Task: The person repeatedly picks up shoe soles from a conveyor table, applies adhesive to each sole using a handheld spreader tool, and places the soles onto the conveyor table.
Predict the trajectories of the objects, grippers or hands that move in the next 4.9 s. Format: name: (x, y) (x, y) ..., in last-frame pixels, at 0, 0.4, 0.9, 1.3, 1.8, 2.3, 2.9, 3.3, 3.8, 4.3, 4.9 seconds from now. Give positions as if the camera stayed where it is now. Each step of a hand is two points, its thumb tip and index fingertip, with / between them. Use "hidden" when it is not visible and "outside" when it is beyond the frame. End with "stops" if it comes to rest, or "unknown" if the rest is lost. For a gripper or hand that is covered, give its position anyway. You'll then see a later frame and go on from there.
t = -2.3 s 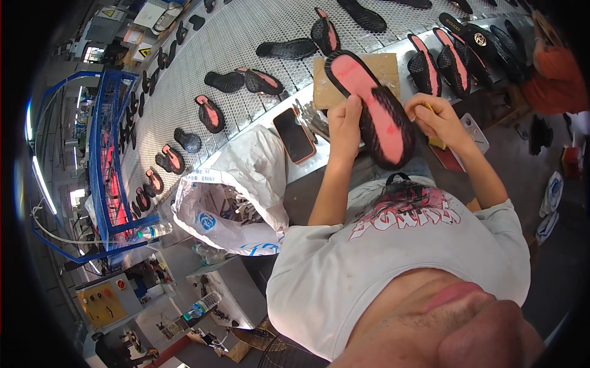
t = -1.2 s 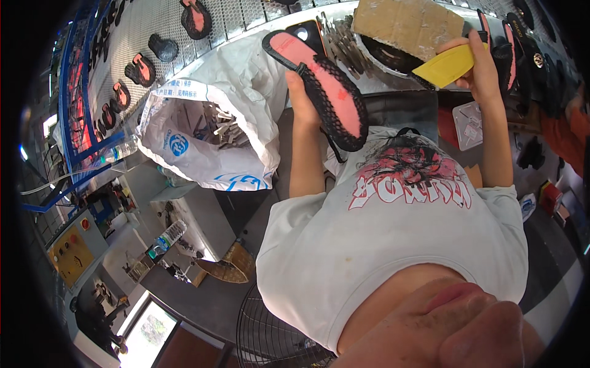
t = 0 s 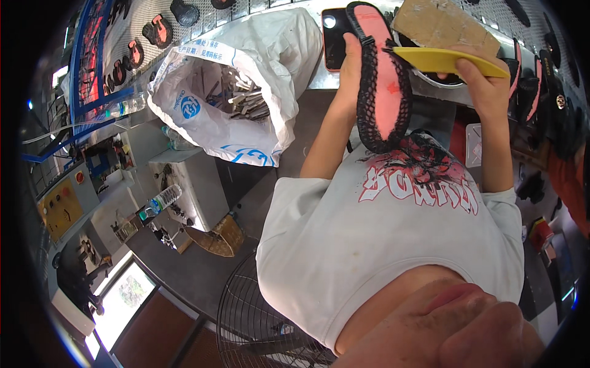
yellow glue brush: (444, 61) (429, 80) (431, 122) (422, 135) (389, 77) (396, 78) (434, 91) (416, 105) (409, 114) (400, 115) (484, 134)
black mesh shoe with pink underside: (381, 78) (389, 74) (380, 68) (358, 77) (331, 85) (330, 86) (356, 82) (367, 84) (370, 86) (363, 88) (411, 10)
flat metal shank strip: hidden hidden hidden hidden hidden (391, 57) (381, 62) (378, 69) (377, 69) (371, 69) outside
left hand: (338, 32)/(387, 40) (349, 25)/(385, 33) (341, 30)/(388, 39) (316, 43)/(359, 44) (288, 57)/(323, 50) (286, 60)/(320, 50) (320, 60)/(359, 55) (336, 61)/(371, 58) (338, 62)/(380, 62) (332, 62)/(374, 67) outside
right hand: (456, 64)/(449, 45) (436, 94)/(429, 73) (443, 108)/(432, 98) (425, 130)/(418, 119) (387, 81)/(392, 70) (391, 81)/(397, 76) (411, 81)/(406, 67) (400, 94)/(393, 73) (397, 105)/(391, 81) (388, 111)/(378, 87) (469, 122)/(473, 119)

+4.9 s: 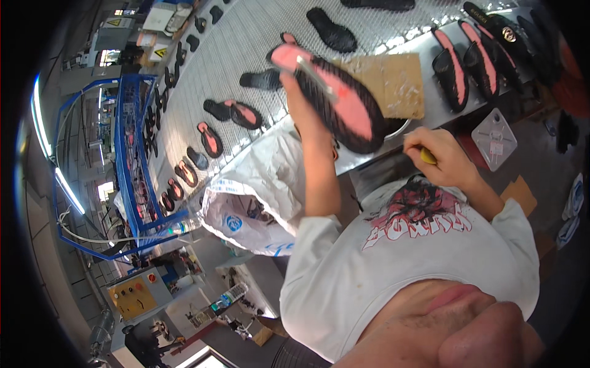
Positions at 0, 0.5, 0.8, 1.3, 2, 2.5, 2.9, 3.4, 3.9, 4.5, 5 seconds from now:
yellow glue brush: (428, 156) (513, 140) (459, 3) outside (445, 150) (425, 125) (383, 123) (384, 109) (366, 140) (383, 194) (376, 136)
black mesh shoe with pink underside: (332, 97) (374, 27) (382, 33) (372, 34) (372, 34) (372, 34) hidden hidden hidden hidden hidden
black mesh shoe with pink underside: hidden outside outside outside (347, 113) (321, 167) (320, 187) (322, 182) (342, 170) (345, 155) (344, 172)
flat metal shank strip: (316, 78) (368, 37) (388, 24) (381, 18) hidden hidden hidden hidden hidden hidden hidden
left hand: (280, 75)/(305, 61) (350, 7)/(357, 18) (358, 21)/(351, 30) (367, 145)/(372, 143) (348, 117)/(351, 101) (275, 172)/(299, 137) (281, 192)/(300, 158) (286, 175)/(313, 152) (308, 146)/(345, 138) (314, 131)/(336, 128) (309, 149)/(340, 139)
right hand: (409, 156)/(409, 153) (499, 128)/(499, 131) (461, 7)/outside outside (407, 147)/(409, 113) (442, 74)/(412, 99) (387, 126)/(386, 117) (384, 97)/(389, 104) (373, 137)/(365, 127) (389, 194)/(374, 187) (385, 134)/(374, 131)

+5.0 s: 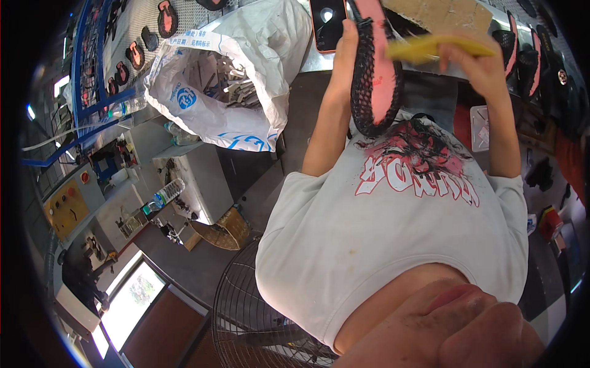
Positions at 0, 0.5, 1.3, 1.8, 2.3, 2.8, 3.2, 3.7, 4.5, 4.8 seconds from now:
yellow glue brush: (435, 47) (396, 70) (418, 74) (409, 99) (427, 86) (430, 97) (434, 115) (441, 73) (494, 105) (505, 125)
black mesh shoe with pink underside: (375, 64) (331, 73) (332, 74) (337, 75) (334, 83) (328, 83) (341, 72) (385, 59) outside outside
flat metal shank strip: hidden hidden hidden hidden hidden hidden (396, 99) (400, 23) outside outside
left hand: (337, 21)/(377, 29) (283, 46)/(322, 38) (290, 47)/(323, 36) (292, 47)/(327, 35) (290, 57)/(325, 42) (285, 61)/(319, 45) (299, 48)/(334, 35) (340, 28)/(390, 32) outside unknown
right hand: (447, 51)/(436, 41) (396, 73)/(392, 53) (416, 75)/(419, 68) (415, 100)/(409, 89) (391, 81)/(391, 72) (392, 81)/(391, 74) (415, 105)/(417, 98) (427, 43)/(427, 30) (475, 87)/(479, 89) (495, 107)/(497, 111)

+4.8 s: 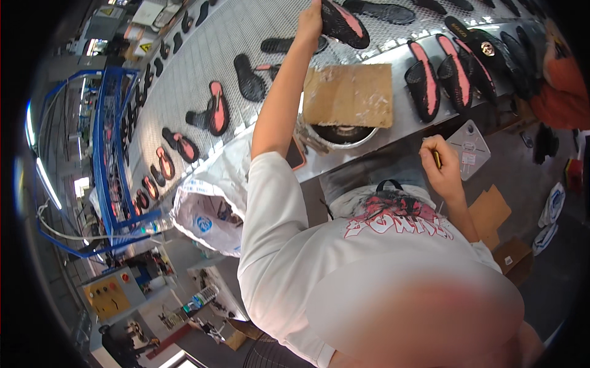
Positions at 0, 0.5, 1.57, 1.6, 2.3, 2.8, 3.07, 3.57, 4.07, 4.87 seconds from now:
yellow glue brush: (437, 158) (459, 165) (413, 138) (417, 166) (345, 130) (350, 117) (344, 129) (341, 184) (347, 206) (338, 203)
black mesh shoe with pink underside: (342, 23) (353, 39) (353, 39) (353, 39) hidden hidden hidden hidden hidden hidden
black mesh shoe with pink underside: (431, 6) (431, 6) (357, 133) (353, 137) (292, 186) (296, 182) (307, 173) (314, 170) (309, 164) (315, 172)
left hand: (313, 0)/(324, 12) (384, 1)/(383, 6) (355, 130)/(364, 120) (347, 136)/(359, 127) (250, 189)/(273, 163) (257, 182)/(282, 158) (266, 169)/(295, 150) (269, 162)/(305, 150) (277, 153)/(295, 141) (271, 161)/(302, 148)
right hand: (420, 151)/(424, 152) (454, 157)/(452, 155) (398, 129)/(388, 118) (397, 128)/(384, 123) (348, 131)/(349, 122) (350, 105)/(357, 114) (346, 115)/(342, 115) (345, 183)/(330, 178) (346, 200)/(336, 193) (342, 197)/(324, 194)

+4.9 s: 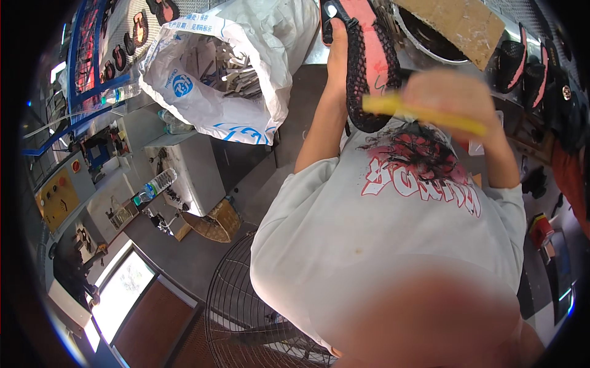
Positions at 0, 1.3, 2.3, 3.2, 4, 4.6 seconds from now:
yellow glue brush: (422, 112) (409, 67) (407, 62) (449, 59) (417, 79) (480, 111)
black mesh shoe with pink underside: (371, 60) (338, 61) (343, 62) (370, 58) (378, 57) outside
flat metal shank strip: hidden (405, 44) (383, 43) (387, 37) (378, 38) outside
left hand: (325, 18)/(374, 24) (292, 32)/(332, 23) (297, 33)/(337, 26) (331, 37)/(378, 35) (340, 35)/(386, 35) unknown
right hand: (426, 107)/(414, 91) (409, 70)/(415, 62) (403, 62)/(406, 54) (420, 46)/(424, 36) (400, 74)/(393, 52) (468, 96)/(470, 97)

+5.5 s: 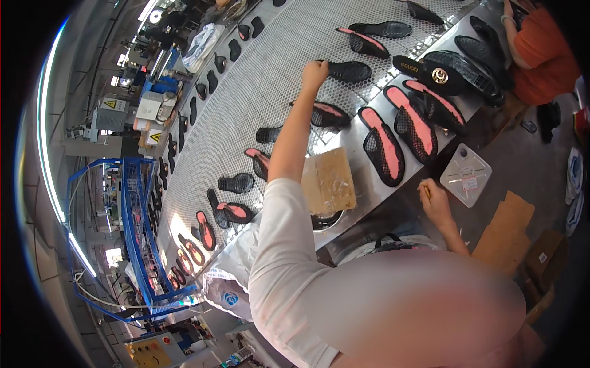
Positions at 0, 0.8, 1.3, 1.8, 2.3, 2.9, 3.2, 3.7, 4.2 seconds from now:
yellow glue brush: (428, 192) (438, 191) (368, 245) (349, 237) (333, 209) (325, 204) (304, 235) (310, 270) (307, 256)
black mesh shoe with pink underside: (365, 42) (363, 121) (318, 248) (305, 261) (295, 268) (296, 268) (300, 263) (297, 264) (310, 264)
left hand: (326, 60)/(322, 69) (343, 122)/(348, 110) (300, 247)/(320, 229) (291, 263)/(300, 246) (265, 265)/(286, 253) (266, 267)/(280, 248) (268, 252)/(292, 236) (267, 252)/(292, 232) (282, 253)/(308, 237)
right hand: (422, 189)/(425, 188) (421, 189)/(419, 176) (352, 241)/(342, 228) (348, 203)/(329, 214) (332, 211)/(333, 204) (320, 197)/(324, 196) (302, 231)/(301, 224) (312, 263)/(299, 261) (312, 255)/(298, 252)

